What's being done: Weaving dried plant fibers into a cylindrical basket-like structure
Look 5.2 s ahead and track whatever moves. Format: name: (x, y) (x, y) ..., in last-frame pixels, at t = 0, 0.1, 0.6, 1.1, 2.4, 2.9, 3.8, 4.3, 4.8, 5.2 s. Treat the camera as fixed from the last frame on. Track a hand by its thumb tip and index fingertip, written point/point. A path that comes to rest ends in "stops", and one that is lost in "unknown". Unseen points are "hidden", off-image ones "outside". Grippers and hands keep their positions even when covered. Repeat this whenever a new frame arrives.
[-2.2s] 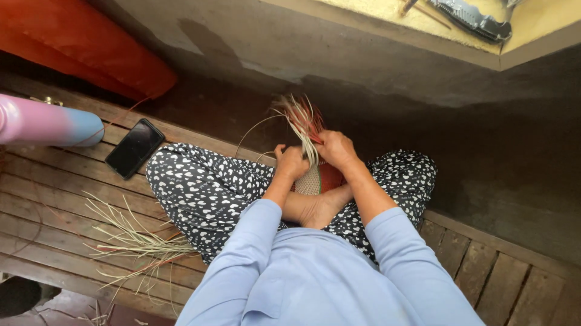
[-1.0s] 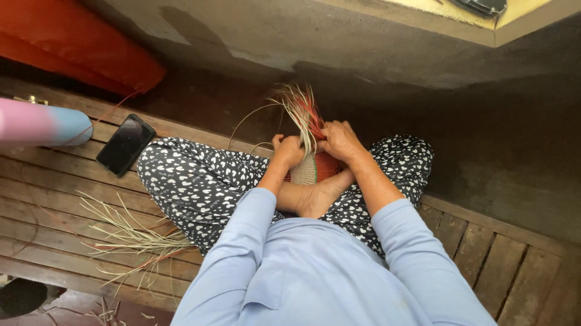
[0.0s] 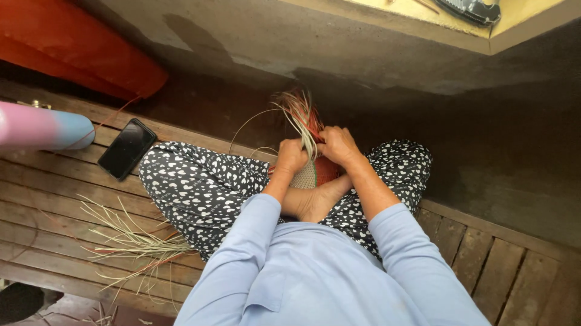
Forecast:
left hand: (308, 148)/(308, 150) (306, 146)/(307, 149) (313, 148)/(308, 150) (315, 145)/(308, 149) (316, 144)/(309, 144) (316, 146)/(312, 150) (317, 145)/(313, 149) (321, 146)/(315, 150) stops
right hand: (314, 146)/(321, 143) (313, 151)/(321, 147) (312, 137)/(316, 131) (319, 152)/(322, 148) (321, 150)/(324, 147) (325, 141)/(325, 138) (324, 145)/(325, 142) (322, 136)/(324, 135) (327, 147)/(330, 143) (328, 139)/(330, 136)

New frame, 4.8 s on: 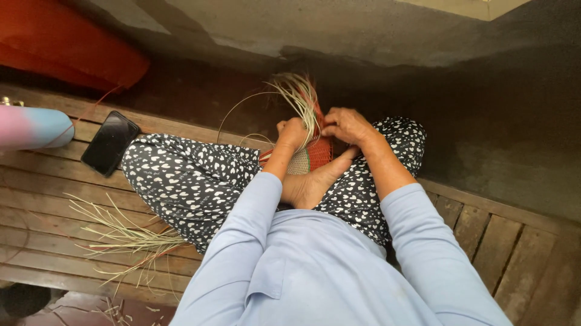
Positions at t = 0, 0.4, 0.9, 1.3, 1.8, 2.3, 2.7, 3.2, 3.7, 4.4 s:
left hand: (315, 126)/(309, 132) (315, 127)/(308, 133) (317, 128)/(312, 133) (314, 127)/(309, 133) (314, 121)/(311, 126) (316, 123)/(313, 124) (317, 124)/(311, 126) (312, 120)/(310, 124) (313, 121)/(309, 125) (303, 104)/(296, 102)
right hand: (319, 130)/(322, 126) (320, 121)/(322, 119) (318, 119)/(321, 117) (321, 122)/(322, 116) (320, 127)/(321, 126) (317, 129)/(320, 126) (317, 114)/(320, 113) (318, 121)/(318, 117) (319, 103)/(319, 103) (294, 124)/(309, 96)

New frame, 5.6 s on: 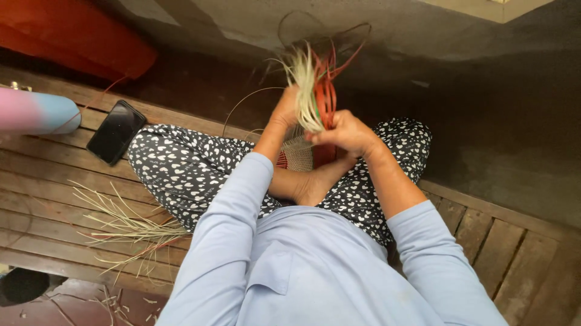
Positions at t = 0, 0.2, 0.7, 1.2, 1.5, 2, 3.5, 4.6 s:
left hand: (302, 95)/(300, 92) (306, 94)/(300, 86) (301, 77)/(291, 61) (301, 49)/(286, 22) (225, 40)/(219, 30) (181, 10)/(153, 10) (315, 130)/(317, 121) (338, 165)/(338, 149)
right hand: (309, 146)/(306, 135) (320, 157)/(316, 147) (336, 166)/(327, 161) (362, 184)/(348, 178) (397, 232)/(383, 220) (391, 285)/(386, 290) (325, 116)/(326, 110) (443, 89)/(444, 91)

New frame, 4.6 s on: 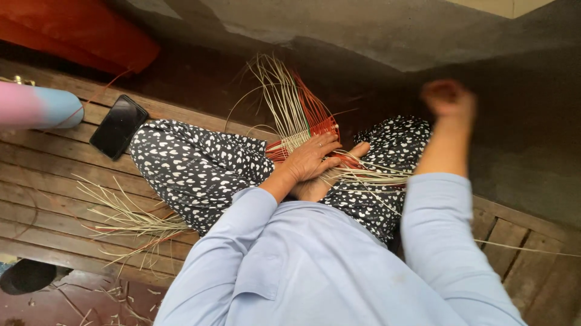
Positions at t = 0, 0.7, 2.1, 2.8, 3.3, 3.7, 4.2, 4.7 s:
red and cream woven fiber piece: (303, 138) (317, 141) (310, 139) (317, 140) (313, 140) (332, 139) (319, 140) (312, 145)
left hand: (340, 160)/(341, 144) (330, 115)/(329, 110) (334, 120)/(328, 113) (321, 108)/(314, 109) (336, 121)/(327, 114) (339, 116)/(326, 116) (325, 113)/(327, 114) (330, 119)/(325, 115)
right hand: (450, 84)/(450, 86) (322, 105)/(324, 107) (452, 48)/(449, 46) (327, 101)/(327, 105) (370, 60)/(366, 68) (263, 139)/(260, 147) (334, 111)/(336, 117) (321, 114)/(320, 115)

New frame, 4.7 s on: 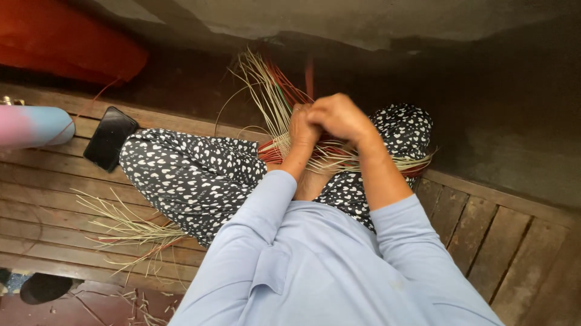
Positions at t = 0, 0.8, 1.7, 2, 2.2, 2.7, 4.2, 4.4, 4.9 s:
red and cream woven fiber piece: (304, 144) (299, 142) (307, 137) (302, 139) (302, 149) (297, 140) (298, 143) (299, 143) (285, 150)
left hand: (321, 116)/(316, 112) (320, 111)/(310, 107) (307, 103)/(300, 104) (312, 101)/(307, 104) (316, 92)/(318, 113) (265, 135)/(268, 139) (148, 178)/(150, 182) (166, 200)/(165, 205) (227, 119)/(228, 110)
right hand: (310, 113)/(309, 114) (373, 66)/(373, 68) (312, 97)/(313, 97) (394, 58)/(392, 57) (296, 106)/(296, 103) (319, 104)/(320, 102) (311, 112)/(315, 112) (315, 113)/(317, 113) (303, 146)/(285, 130)

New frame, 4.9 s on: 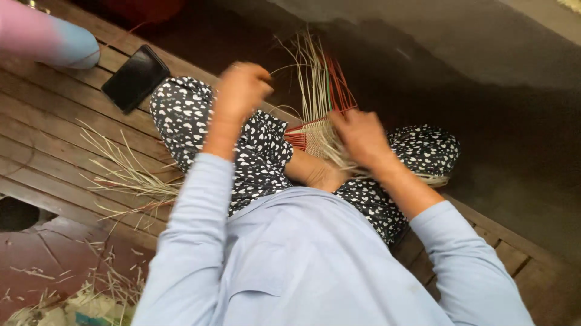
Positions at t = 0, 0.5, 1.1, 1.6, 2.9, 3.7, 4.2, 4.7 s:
left hand: (267, 87)/(270, 79) (300, 121)/(295, 107) (297, 119)/(293, 110) (301, 119)/(297, 111) (302, 117)/(296, 111) (299, 119)/(296, 111) (299, 116)/(297, 114) (303, 119)/(300, 117)
right hand: (338, 133)/(326, 113) (350, 40)/(350, 54) (311, 131)/(314, 122) (307, 118)/(311, 116) (302, 108)/(310, 107) (311, 116)/(317, 112) (308, 121)/(316, 117) (314, 113)/(319, 111)

